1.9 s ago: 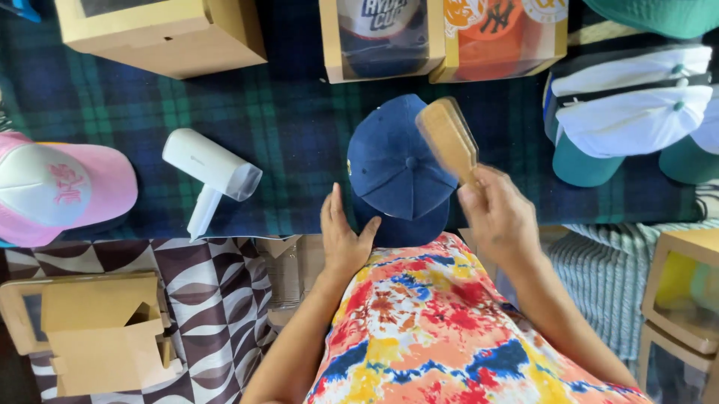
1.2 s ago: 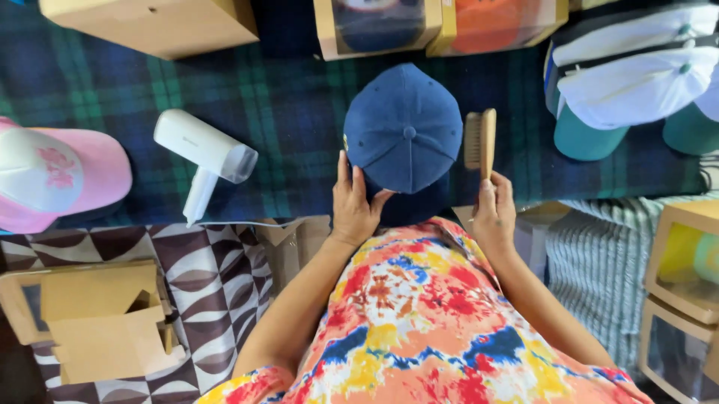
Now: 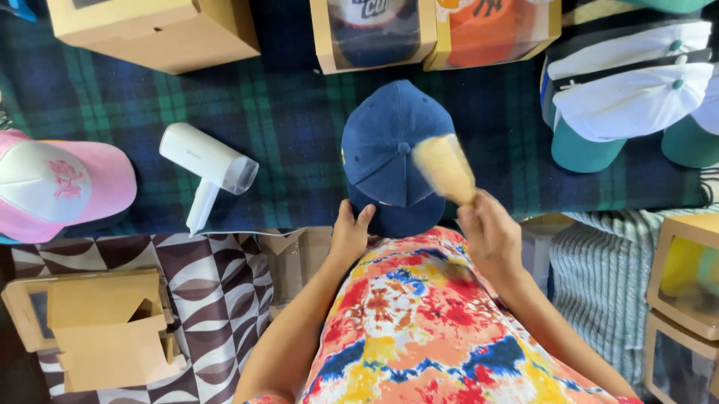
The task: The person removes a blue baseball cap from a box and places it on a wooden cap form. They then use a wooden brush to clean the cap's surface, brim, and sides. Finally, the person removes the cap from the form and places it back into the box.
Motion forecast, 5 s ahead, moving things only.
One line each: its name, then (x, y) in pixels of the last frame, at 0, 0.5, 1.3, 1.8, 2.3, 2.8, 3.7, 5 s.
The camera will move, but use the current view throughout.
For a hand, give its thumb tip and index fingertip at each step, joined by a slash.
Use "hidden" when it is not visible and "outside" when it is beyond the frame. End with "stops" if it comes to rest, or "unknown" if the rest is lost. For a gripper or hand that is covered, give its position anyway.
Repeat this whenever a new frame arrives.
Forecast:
wooden brush: (447, 171) (473, 137) (479, 145) (381, 189) (408, 113) (424, 77) (376, 139) (324, 181)
left hand: (372, 204)/(362, 204) (370, 207)/(360, 210) (370, 206)/(362, 209) (370, 204)/(362, 211) (372, 205)/(364, 208) (372, 206)/(364, 209) (408, 175)/(411, 175) (333, 209)/(336, 223)
right hand: (470, 200)/(474, 192) (482, 170)/(483, 161) (484, 186)/(481, 179) (421, 200)/(422, 177) (437, 140)/(442, 129) (453, 112)/(455, 109) (405, 204)/(405, 184) (407, 111)/(408, 91)

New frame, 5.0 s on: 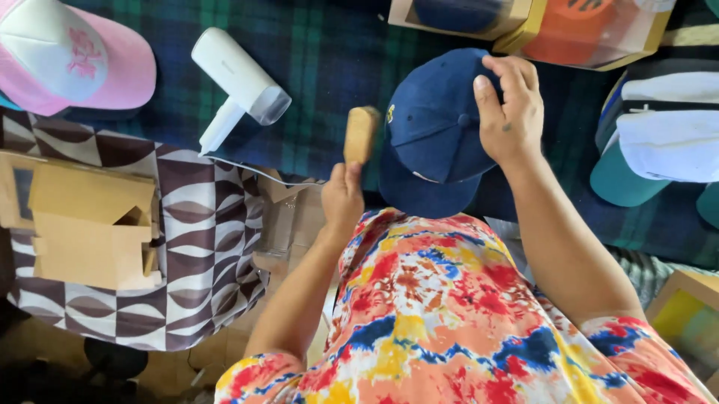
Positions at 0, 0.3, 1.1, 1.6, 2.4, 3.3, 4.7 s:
wooden brush: (359, 139) (384, 136) (380, 149) (394, 187) (509, 212) (526, 202) (423, 214)
left hand: (361, 171)/(358, 185) (369, 163)/(369, 173) (380, 197)/(382, 202) (362, 159)/(387, 165) (393, 170)/(395, 174) (391, 166)/(393, 172) (391, 172)/(396, 176)
right hand: (482, 84)/(489, 63) (486, 84)/(491, 63) (391, 224)/(399, 191) (425, 208)/(428, 207) (522, 228)/(530, 226) (540, 221)/(549, 224) (463, 228)/(480, 224)

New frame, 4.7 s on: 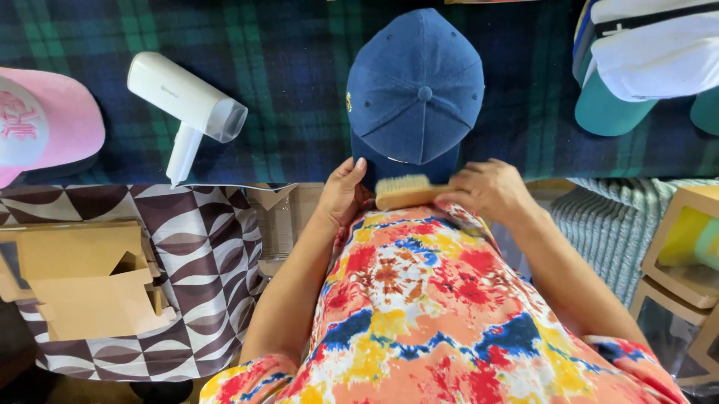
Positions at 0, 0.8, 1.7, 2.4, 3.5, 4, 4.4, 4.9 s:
wooden brush: (409, 193) (507, 151) (426, 142) (438, 45) (434, 38) (449, 65) (442, 49) (465, 70)
left hand: (365, 160)/(371, 162) (368, 161)/(375, 161) (386, 159)/(374, 149) (440, 158)/(441, 149) stops
right hand: (451, 199)/(468, 190) (525, 177)/(536, 185) (471, 160)/(473, 133) (495, 48)/(485, 49) (490, 73)/(479, 51) (495, 95)/(489, 67) (493, 78)/(482, 49) (500, 115)/(500, 84)

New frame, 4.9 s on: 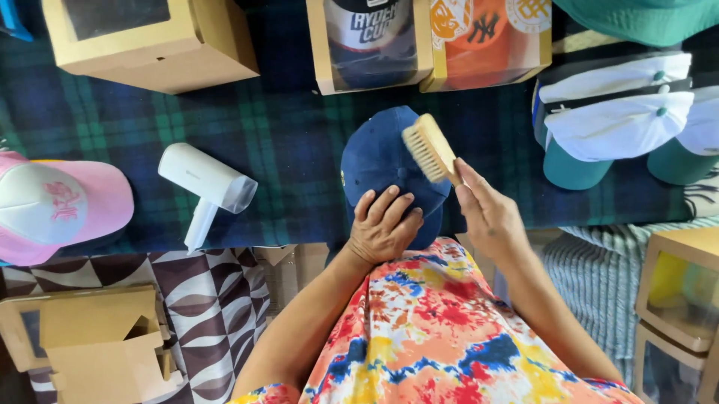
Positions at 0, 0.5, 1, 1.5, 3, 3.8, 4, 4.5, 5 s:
wooden brush: (433, 149) (457, 177) (457, 165) (457, 150) (405, 176) (427, 136) (440, 130) (421, 140) (377, 110)
left hand: (420, 219)/(421, 211) (420, 222)/(421, 211) (422, 222)/(423, 211) (412, 223)/(408, 210) (372, 178)/(360, 183) (399, 145)/(384, 130) (417, 124)/(390, 122) (380, 149)/(373, 140) (358, 125)/(367, 107)
right hand: (465, 183)/(462, 159) (473, 204)/(470, 189) (471, 184)/(466, 173) (471, 170)/(468, 159) (406, 218)/(404, 209) (404, 212)/(405, 207) stops

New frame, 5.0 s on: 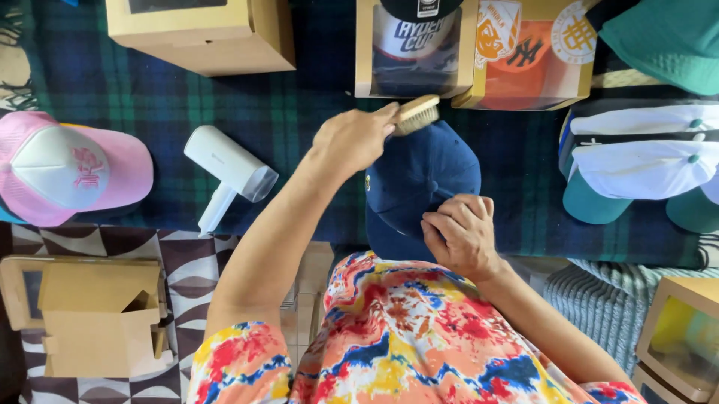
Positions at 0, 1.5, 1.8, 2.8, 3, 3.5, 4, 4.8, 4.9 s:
wooden brush: (412, 114) (374, 126) (437, 171) (365, 178) (424, 169) (428, 193) (351, 175) (420, 180) (419, 158)
left hand: (392, 127)/(402, 111) (353, 159)/(364, 133) (400, 203)/(413, 174) (361, 221)/(353, 194) (395, 205)/(399, 176) (390, 222)/(392, 194) (350, 215)/(341, 193) (377, 210)/(379, 184) (379, 183)/(385, 158)
right hand: (423, 217)/(427, 215) (464, 175)/(476, 147) (468, 173)/(478, 146) (469, 171)/(475, 145) (470, 170)/(477, 143) stops

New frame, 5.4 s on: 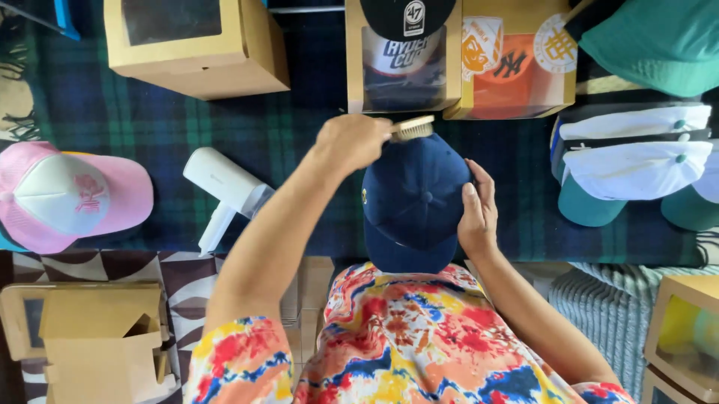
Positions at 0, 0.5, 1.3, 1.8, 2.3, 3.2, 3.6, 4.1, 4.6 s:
wooden brush: (410, 128) (406, 125) (450, 134) (448, 191) (432, 149) (378, 188) (362, 199) (347, 194) (346, 190)
left hand: (392, 127)/(388, 136) (387, 129)/(383, 136) (416, 138)/(411, 134) (420, 169)/(408, 162) (389, 154)/(392, 139) (376, 240)/(382, 215) (376, 256)/(355, 215) (353, 235)/(341, 213) (337, 212)/(331, 206)
right hand: (472, 179)/(474, 157) (484, 179)/(472, 169) (481, 183)/(474, 176) (486, 184)/(476, 178) (491, 185)/(483, 179) (467, 157)/(464, 143) (467, 158)/(464, 145) (467, 157)/(464, 144) (467, 162)/(468, 148)

